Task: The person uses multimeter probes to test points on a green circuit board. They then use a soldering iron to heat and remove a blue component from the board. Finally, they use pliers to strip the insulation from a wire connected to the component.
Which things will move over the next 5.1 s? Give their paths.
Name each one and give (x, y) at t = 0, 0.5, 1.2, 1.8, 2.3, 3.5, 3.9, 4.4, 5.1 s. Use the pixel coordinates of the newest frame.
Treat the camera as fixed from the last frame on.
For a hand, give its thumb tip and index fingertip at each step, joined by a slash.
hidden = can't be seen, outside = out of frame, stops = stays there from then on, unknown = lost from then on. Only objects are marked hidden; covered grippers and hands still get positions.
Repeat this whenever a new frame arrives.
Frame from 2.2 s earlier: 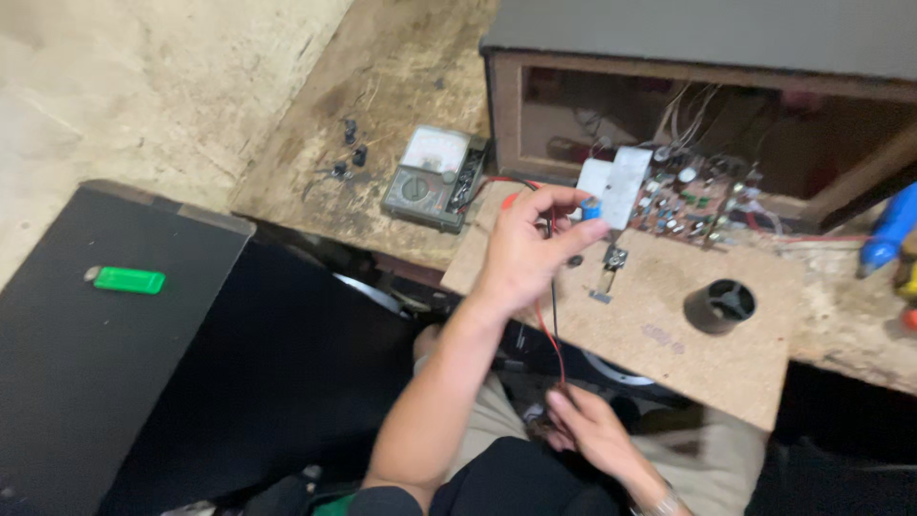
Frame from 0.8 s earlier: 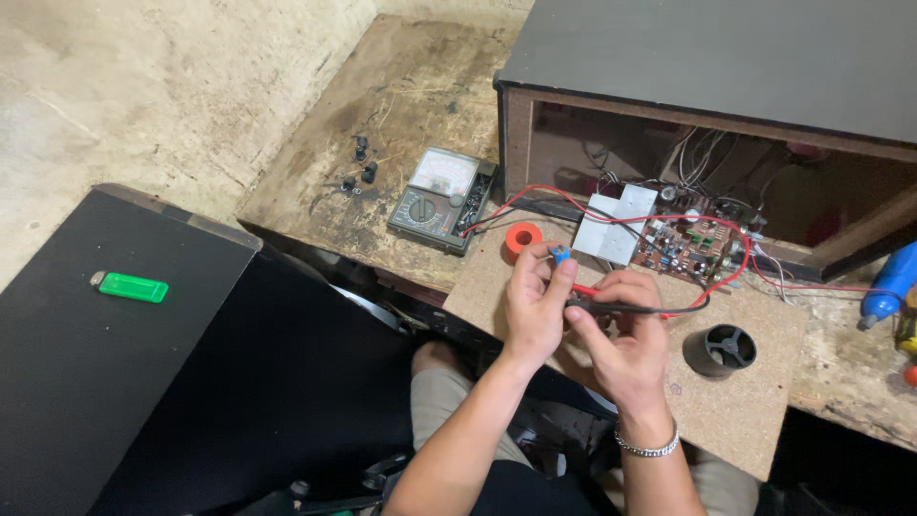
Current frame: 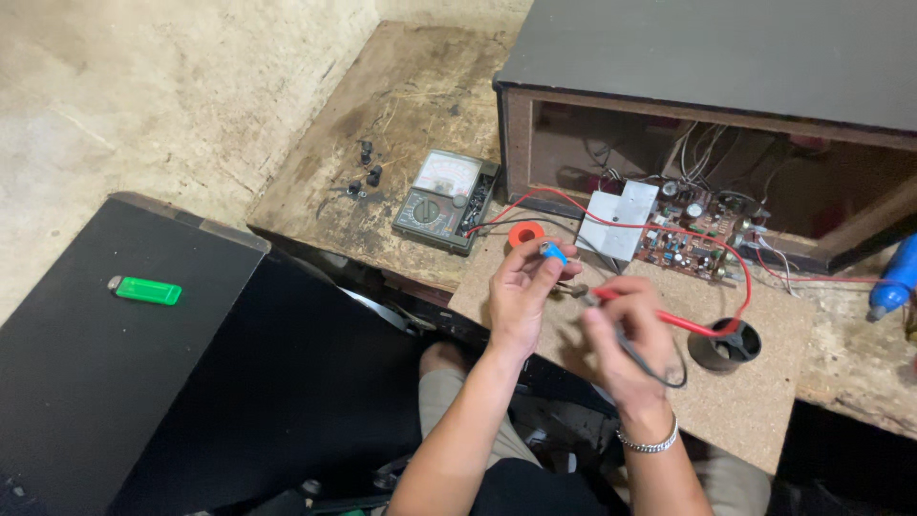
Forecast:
small blue component with metal pins: (555, 254) (581, 275) (586, 278) (586, 281) (577, 272) (573, 283) (572, 285) (573, 287) (572, 276)
left hand: (560, 259)/(557, 242) (594, 288)/(580, 267) (594, 292)/(582, 273) (593, 293)/(581, 274) (583, 284)/(581, 260) (565, 278)/(578, 270) (561, 277)/(577, 274) (559, 277)/(575, 274) (573, 284)/(571, 267)

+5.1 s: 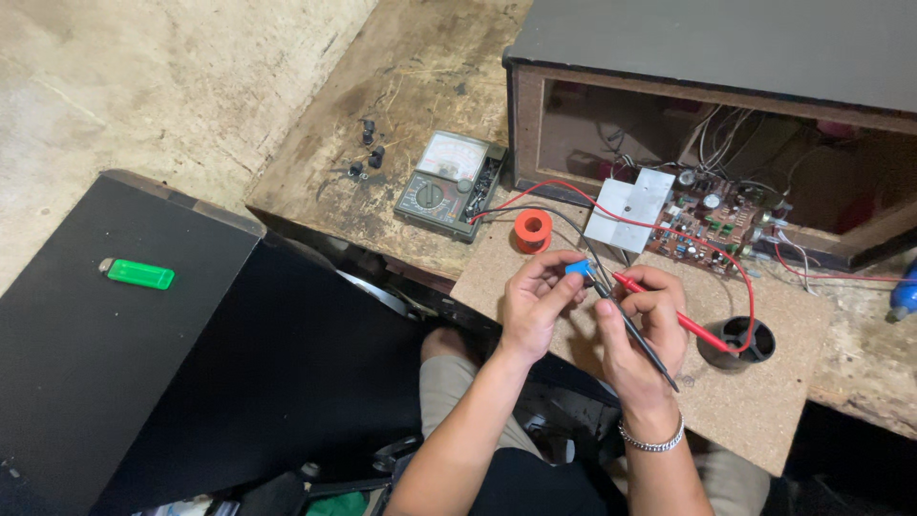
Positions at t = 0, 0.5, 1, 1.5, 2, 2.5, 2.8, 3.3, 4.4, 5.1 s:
small blue component with metal pins: (579, 268) (582, 268) (581, 267) (581, 268) (582, 268) (580, 267) (580, 269) (583, 268) (572, 273) (583, 287)
black multimeter probe: (635, 334) (635, 333) (635, 335) (635, 335) (636, 335) (640, 337) (639, 337) (637, 335) (677, 293) (701, 299)
left hand: (580, 276)/(578, 258) (590, 284)/(570, 264) (589, 282)/(567, 263) (590, 281)/(566, 264) (590, 281)/(566, 264) (590, 283)/(568, 263) (591, 284)/(568, 264) (592, 285)/(569, 267) (585, 286)/(566, 264) (590, 303)/(573, 278)
right hand: (605, 297)/(622, 319) (605, 296)/(622, 318) (605, 296)/(619, 322) (605, 296)/(620, 322) (606, 295)/(620, 321) (609, 297)/(623, 323) (609, 295)/(622, 322) (606, 295)/(621, 319) (646, 282)/(639, 258) (592, 298)/(599, 282)

